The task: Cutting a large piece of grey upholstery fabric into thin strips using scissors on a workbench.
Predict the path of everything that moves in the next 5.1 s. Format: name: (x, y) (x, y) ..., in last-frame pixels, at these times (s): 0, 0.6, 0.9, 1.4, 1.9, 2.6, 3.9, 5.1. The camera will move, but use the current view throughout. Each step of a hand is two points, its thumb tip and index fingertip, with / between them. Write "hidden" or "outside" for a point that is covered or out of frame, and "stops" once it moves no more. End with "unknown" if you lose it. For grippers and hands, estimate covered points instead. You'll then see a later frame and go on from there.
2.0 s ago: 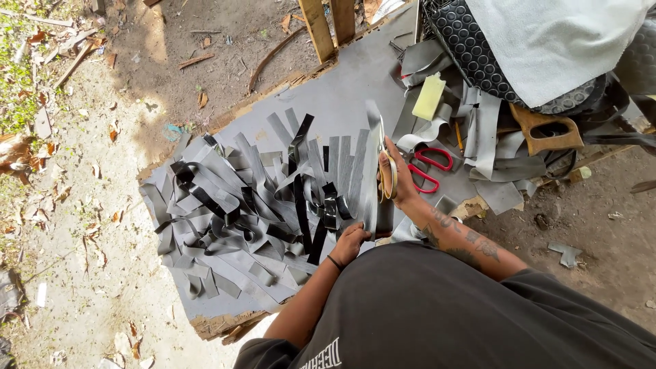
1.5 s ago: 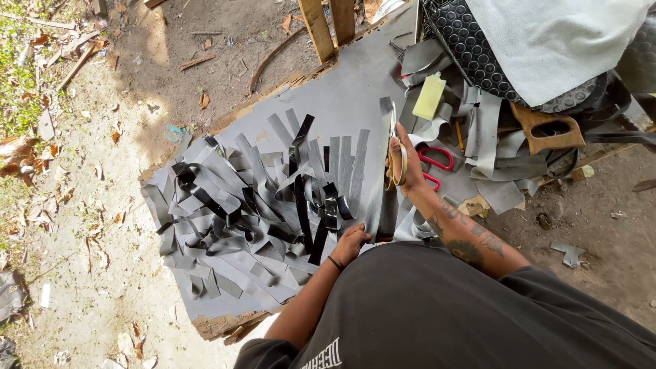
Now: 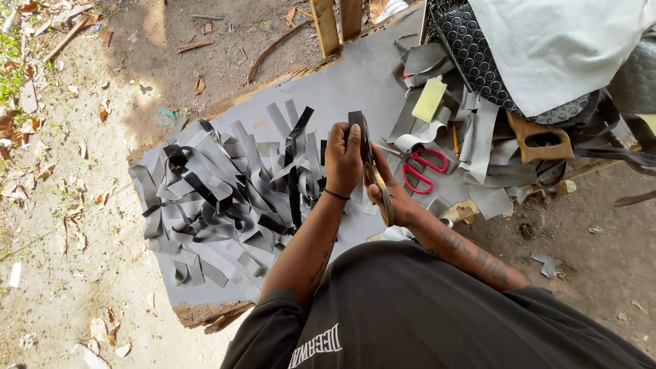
gold-handled scissors: (377, 179) (373, 174) (389, 168) (408, 166) (397, 177) (415, 185) (415, 192) (382, 206)
narrow grey fabric strip: (358, 133) (356, 136) (341, 144) (241, 149) (237, 151) (237, 151) (237, 151) hidden
long grey fabric piece: hidden hidden hidden hidden hidden (243, 187) (246, 179) (348, 110)
left hand: (352, 127)/(355, 137) (354, 135)/(355, 145) (331, 126)/(336, 135) (248, 163)/(237, 163) (274, 195)/(248, 188) (247, 202)/(235, 206) (257, 188)/(248, 200) (357, 149)/(349, 142)
right hand: (369, 187)/(371, 146) (366, 183)/(372, 147) (386, 166)/(394, 134) (404, 158)/(414, 136) (392, 170)/(396, 149) (410, 179)/(417, 159) (409, 186)/(417, 166) (371, 204)/(371, 191)

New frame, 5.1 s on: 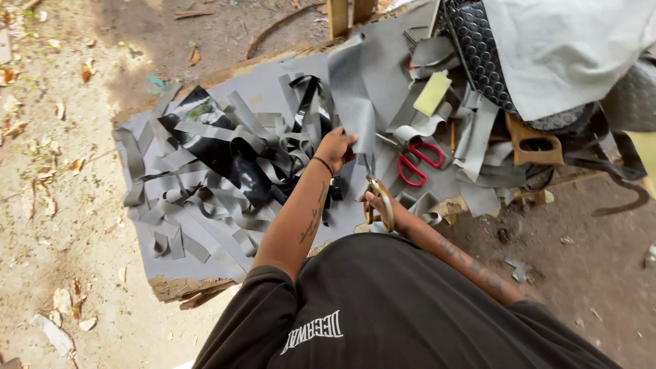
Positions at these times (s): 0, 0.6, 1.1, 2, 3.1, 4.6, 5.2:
gold-handled scissors: (375, 195) (375, 197) (373, 199) (366, 185) (364, 122) (393, 120) (375, 162)
long grey fabric piece: (352, 95) (353, 101) (352, 102) (354, 121) (364, 146) (367, 173) (355, 29)
left hand: (356, 136)/(348, 128) (353, 168)/(343, 152) (355, 164)/(353, 168) (357, 193)/(360, 198) (354, 209)/(367, 206) (340, 183)/(351, 168) (336, 67)/(331, 69)
right hand: (366, 192)/(366, 179) (366, 189)/(362, 186) (365, 191)/(363, 186) (362, 170)/(364, 161) (363, 105)/(366, 100) (389, 102)/(388, 94) (369, 155)/(377, 138)

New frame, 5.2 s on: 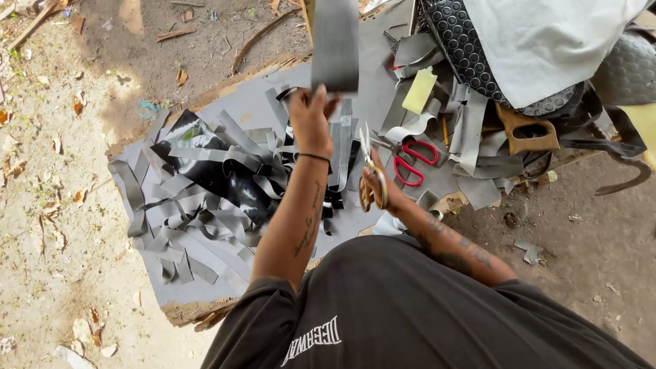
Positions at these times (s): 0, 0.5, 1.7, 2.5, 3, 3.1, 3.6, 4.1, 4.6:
gold-handled scissors: (371, 172) (359, 189) (368, 199) (358, 177) (360, 155) (360, 153) (371, 130) (376, 108) (380, 107)
long grey fabric piece: (335, 46) (343, 96) (353, 118) (339, 136) (354, 163) (353, 166) (370, 181) (369, 174) (347, 200)
left hand: (321, 86)/(316, 88) (342, 153)/(345, 159) (357, 181)/(356, 190) (355, 208)/(358, 214) (351, 229)/(347, 233) (352, 229)/(345, 235) (368, 242)/(357, 251) (360, 239)/(356, 247) (299, 237)/(311, 247)
right hand: (364, 167)/(371, 148) (350, 180)/(359, 164) (366, 185)/(370, 172) (351, 162)/(353, 152) (354, 137)/(356, 134) (353, 134)/(355, 130) (366, 114)/(370, 108) (371, 87)/(375, 78) (373, 92)/(377, 81)

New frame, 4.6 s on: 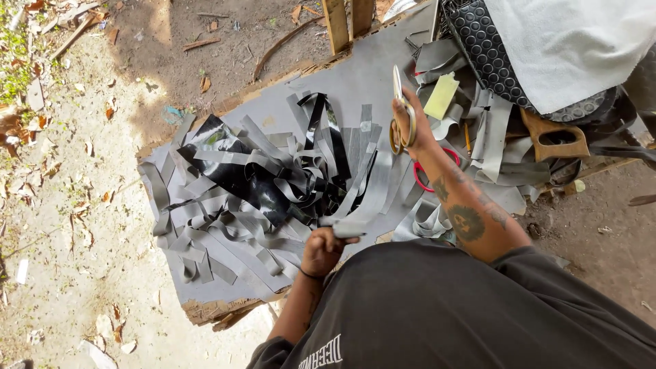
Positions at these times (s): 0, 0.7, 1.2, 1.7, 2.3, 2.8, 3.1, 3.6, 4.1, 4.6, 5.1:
gold-handled scissors: (401, 113) (400, 170) (379, 199) (379, 199) (380, 204) (378, 204) (379, 203) (381, 199) (381, 187) (386, 175) (389, 174)
long grey fabric piece: (367, 205) (335, 45) (358, 98) (360, 106) (357, 106) (358, 113) (359, 120) (363, 136) (366, 149) (380, 165) (373, 160)
left hand: (319, 240)/(330, 250) (323, 67)/(300, 37) (360, 153)/(362, 158) (366, 169)/(367, 176) (366, 169)/(363, 177) (367, 170)/(364, 178) (370, 174)/(368, 182) (367, 208)/(369, 213) (361, 219)/(365, 224) (378, 234)/(380, 239) (358, 212)/(350, 205)
right hand: (394, 98)/(399, 87) (388, 173)/(396, 145) (366, 193)/(375, 177) (367, 189)/(375, 178) (373, 190)/(370, 186) (370, 190)/(368, 194) (374, 189)/(375, 190) (375, 184)/(375, 185) (376, 174)/(378, 173) (386, 159)/(384, 160) (384, 162)/(386, 158)

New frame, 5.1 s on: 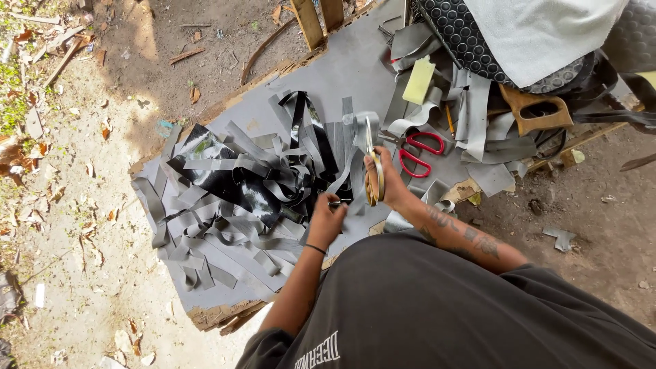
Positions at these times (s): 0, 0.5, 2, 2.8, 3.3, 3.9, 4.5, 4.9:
gold-handled scissors: (373, 167) (365, 187) (368, 185) (386, 162) (404, 166) (395, 171) (410, 165) (411, 155)
long grey fabric piece: (359, 154) (351, 146) (353, 158) (365, 184) (334, 152) stops
wide grey fabric piece with glossy black side: (226, 176) (226, 176) (226, 176) (226, 176) (226, 176) (214, 169) (206, 168) (194, 151)
left hand: (347, 207)/(339, 201) (351, 152)/(355, 148) (355, 188)/(361, 190) (375, 210)/(381, 209) (312, 136)/(301, 136) (267, 200)/(255, 207) (233, 202)/(220, 199) (201, 155)/(188, 131)
right hand: (366, 155)/(369, 151) (358, 178)/(359, 169) (362, 175)/(361, 169) (386, 150)/(384, 144) (408, 153)/(403, 147) (396, 156)/(395, 151) (414, 151)/(411, 146) (413, 142)/(413, 136)

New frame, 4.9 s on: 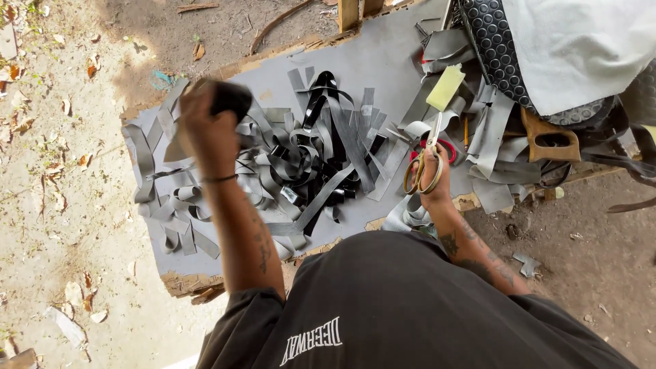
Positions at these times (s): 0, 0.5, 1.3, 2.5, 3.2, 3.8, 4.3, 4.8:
gold-handled scissors: (425, 160) (427, 174) (424, 186) (383, 185) (358, 193) (351, 198) (346, 199) (344, 190)
wide grey fabric piece with glossy black side: (217, 108) (369, 130) (377, 126) (344, 24) (313, 104) (307, 114) (307, 115) (312, 116)
left hand: (220, 114)/(212, 84) (357, 154)/(342, 148) (358, 158)/(356, 158) (334, 69)/(334, 70) (336, 167)/(325, 159) (333, 176)/(324, 164) (327, 167)/(329, 171) (329, 178)/(334, 179)
right hand: (431, 148)/(431, 141) (426, 162)/(430, 153) (421, 177)/(425, 164) (374, 185)/(377, 165) (349, 189)/(350, 172) (342, 194)/(344, 178) (338, 189)/(338, 176) (333, 181)/(334, 169)

